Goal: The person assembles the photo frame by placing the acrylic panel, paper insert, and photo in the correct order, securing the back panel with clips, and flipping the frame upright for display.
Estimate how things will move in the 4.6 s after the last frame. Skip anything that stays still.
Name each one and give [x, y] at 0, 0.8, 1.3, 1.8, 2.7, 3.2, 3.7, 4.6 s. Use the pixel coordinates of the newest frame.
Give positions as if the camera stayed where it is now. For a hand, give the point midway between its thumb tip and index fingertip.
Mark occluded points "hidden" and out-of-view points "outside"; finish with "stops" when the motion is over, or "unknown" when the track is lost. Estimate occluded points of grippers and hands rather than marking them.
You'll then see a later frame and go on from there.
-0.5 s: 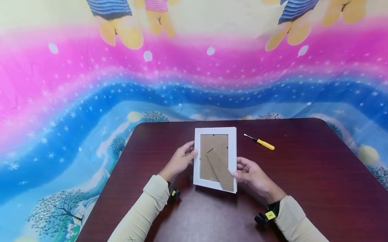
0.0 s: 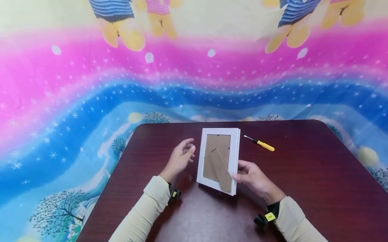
white photo frame: [218, 160] [225, 151] [229, 147] [227, 145] [223, 145] [222, 145] [220, 145] [216, 149]
left hand: [197, 144] [208, 148] [216, 148] [225, 147] [227, 147] [227, 148] [222, 149] [215, 143]
right hand: [232, 170] [229, 163] [229, 160] [225, 161] [220, 162] [219, 164] [216, 164] [214, 164]

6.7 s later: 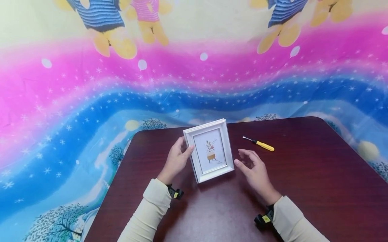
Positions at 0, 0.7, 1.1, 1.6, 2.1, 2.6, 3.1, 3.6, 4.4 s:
white photo frame: [210, 151] [213, 159] [212, 161] [213, 162] [215, 158] [216, 155] stops
left hand: [195, 141] [197, 144] [197, 145] [198, 146] [200, 145] [200, 149] [198, 153] [199, 152] [200, 150]
right hand: [239, 155] [237, 158] [234, 160] [230, 166] [232, 162] [233, 158] stops

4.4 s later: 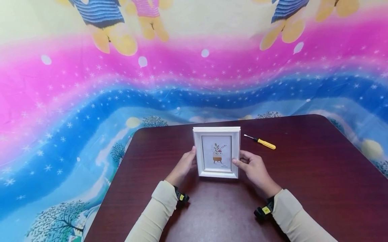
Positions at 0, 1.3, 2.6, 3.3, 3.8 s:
left hand: [201, 148] [199, 137] stops
right hand: [234, 156] [234, 152] [233, 149] stops

